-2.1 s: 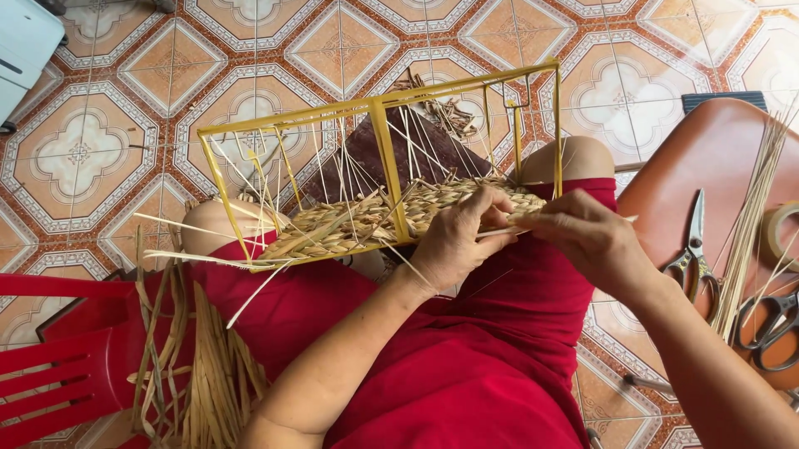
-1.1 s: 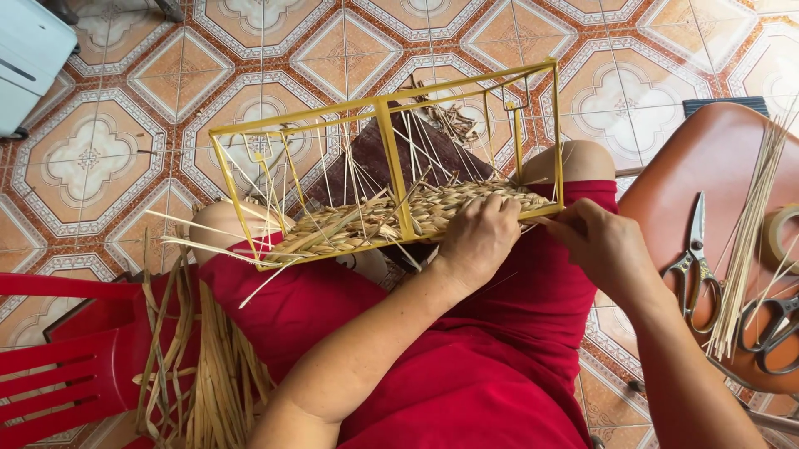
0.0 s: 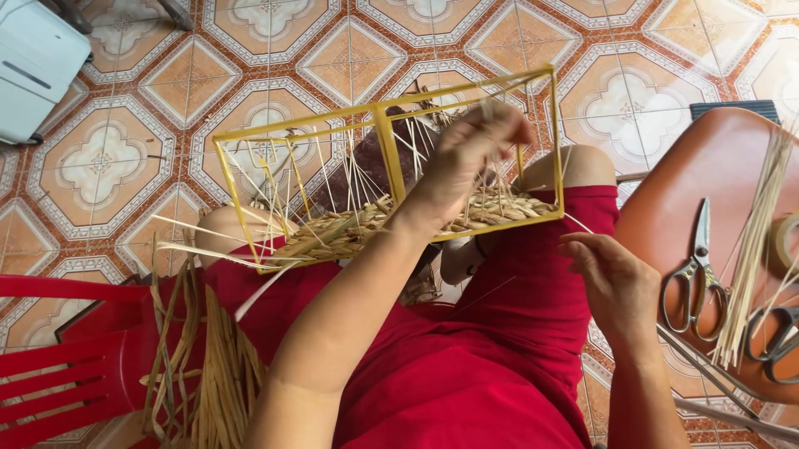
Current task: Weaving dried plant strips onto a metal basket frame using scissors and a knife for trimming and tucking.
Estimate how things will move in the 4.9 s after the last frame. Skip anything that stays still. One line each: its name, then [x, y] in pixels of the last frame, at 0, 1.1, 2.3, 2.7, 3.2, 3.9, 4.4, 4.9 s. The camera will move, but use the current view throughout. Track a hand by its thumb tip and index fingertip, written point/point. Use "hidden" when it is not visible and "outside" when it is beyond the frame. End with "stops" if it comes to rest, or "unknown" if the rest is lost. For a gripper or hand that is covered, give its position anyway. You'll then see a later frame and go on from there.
yellow metal basket frame with partial weaving: [391, 175] [418, 177] [463, 142] [478, 131] [435, 131] [433, 140] stops
left hand: [517, 130]/[531, 141] [440, 251]/[441, 231] [270, 253]/[272, 251] [305, 265]/[284, 242] [269, 279]/[263, 263] [206, 321]/[199, 318] [170, 320]/[177, 314] [178, 322]/[168, 330]
right hand: [571, 247]/[566, 235] [689, 220]/[663, 236] [387, 238]/[386, 233] [363, 245]/[359, 238] [447, 217]/[445, 229] [523, 237]/[518, 246] [505, 249]/[504, 258] [486, 257]/[481, 260]

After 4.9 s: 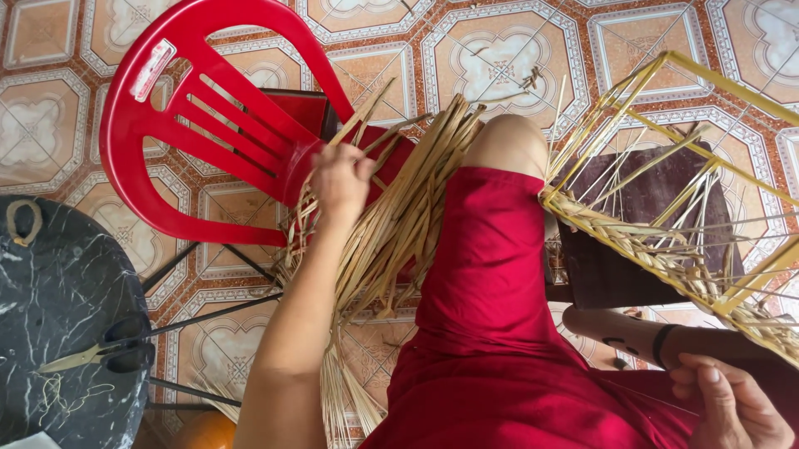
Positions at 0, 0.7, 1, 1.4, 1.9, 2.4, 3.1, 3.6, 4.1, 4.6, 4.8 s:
long dried plant strip: hidden [380, 145] [358, 161] [462, 220] [567, 238] [525, 217] [518, 254] [592, 206] [567, 210] [545, 217] [589, 237]
left hand: [366, 157]/[354, 156] [376, 163]/[378, 162] [317, 82]/[359, 85] unknown
right hand: [707, 369]/[693, 364] [695, 364]/[681, 359] [624, 344]/[611, 331] [571, 368]/[548, 341] outside outside outside outside outside outside outside

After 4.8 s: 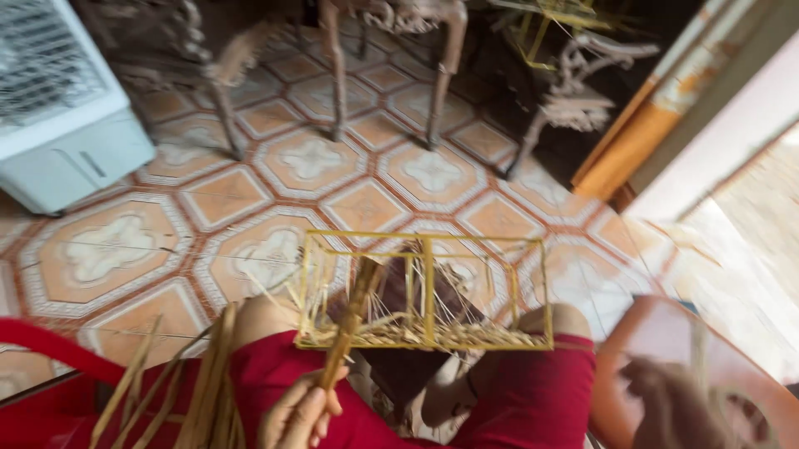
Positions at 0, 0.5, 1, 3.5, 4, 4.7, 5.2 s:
long dried plant strip: [346, 331] [383, 349] [379, 335] hidden hidden [467, 420] [483, 404]
left hand: [318, 392]/[338, 377] [348, 397]/[368, 388] [383, 362]/[358, 350] unknown
right hand: [643, 372]/[633, 361] [411, 338]/[407, 317] [399, 342]/[394, 325] unknown

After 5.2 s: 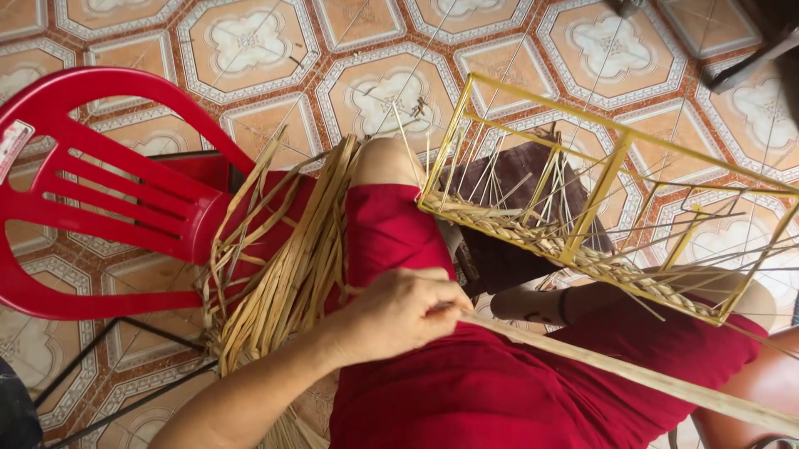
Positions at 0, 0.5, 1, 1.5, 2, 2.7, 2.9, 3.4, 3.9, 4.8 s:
yellow metal basket frame with partial weaving: [599, 202] [599, 202] [570, 190] [572, 183] [587, 190] [581, 185] [590, 198] [556, 185] [540, 182] [551, 187]
long dried plant strip: [624, 372] [560, 364] [549, 275] [573, 258] [564, 261] [569, 257] [567, 273] [537, 285] [452, 254] [454, 250]
left hand: [460, 313]/[464, 311] [444, 304]/[443, 299] [417, 217]/[411, 197] [438, 232]/[431, 215] [431, 237]/[433, 212] [432, 231]/[435, 221] [429, 232]/[432, 221] [436, 233]/[440, 224] stops

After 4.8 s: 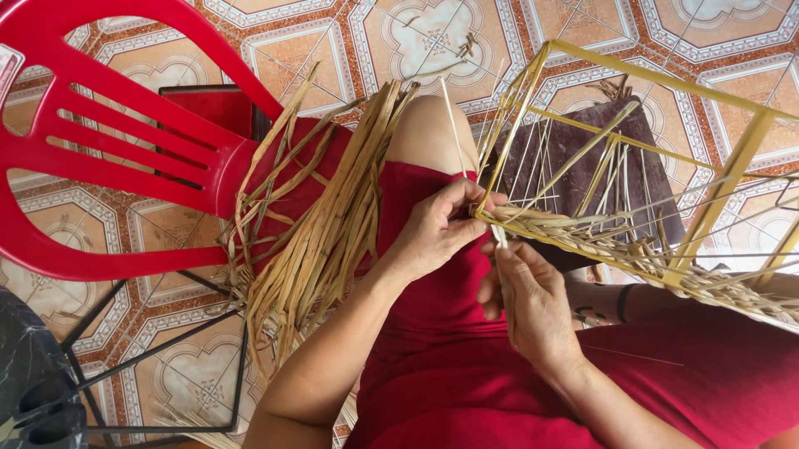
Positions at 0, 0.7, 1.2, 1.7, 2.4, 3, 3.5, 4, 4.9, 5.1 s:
yellow metal basket frame with partial weaving: [649, 187] [660, 190] [670, 196] [669, 196] [686, 213] [652, 228] [672, 214] [657, 206] [677, 190] [679, 193]
long dried plant strip: [502, 241] [489, 263] [492, 258] [497, 250] [429, 317] [552, 31] [591, 87] [573, 153] [534, 171] [528, 177]
left hand: [485, 220]/[488, 207] [471, 218]/[493, 209] [485, 199]/[506, 205] [462, 197]/[472, 199] [471, 222]/[478, 212] [472, 239]/[479, 226] [482, 227]/[481, 211] [482, 222]/[480, 208] [491, 213]/[484, 199] [487, 218]/[482, 202]
right hand: [509, 246]/[484, 252] [497, 223]/[475, 232] [504, 217]/[475, 224] [508, 274]/[498, 265] outside/[380, 436] outside unknown

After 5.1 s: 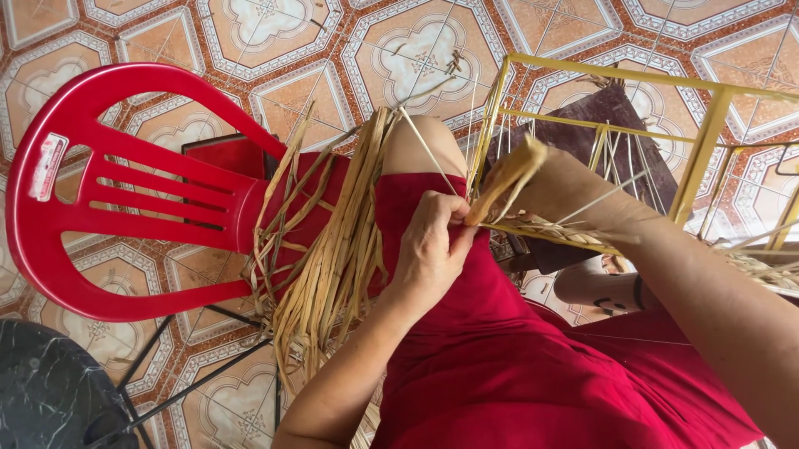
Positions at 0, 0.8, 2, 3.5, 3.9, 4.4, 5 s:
yellow metal basket frame with partial weaving: [649, 168] [651, 176] [645, 178] [644, 162] [626, 197] [633, 180] [632, 184]
long dried plant strip: [506, 177] [524, 160] [537, 148] [631, 330] [425, 79] [546, 77] [547, 144]
left hand: [473, 224]/[462, 210] [466, 219]/[467, 210] [464, 217]/[460, 210] [465, 223]/[472, 214] [471, 232]/[475, 221] [477, 222]/[485, 214] [495, 236]/[494, 213]
right hand: [499, 208]/[490, 193] [532, 187]/[523, 176] [480, 232]/[473, 230] [576, 321]/[569, 294] [354, 27]/[390, 5] unknown

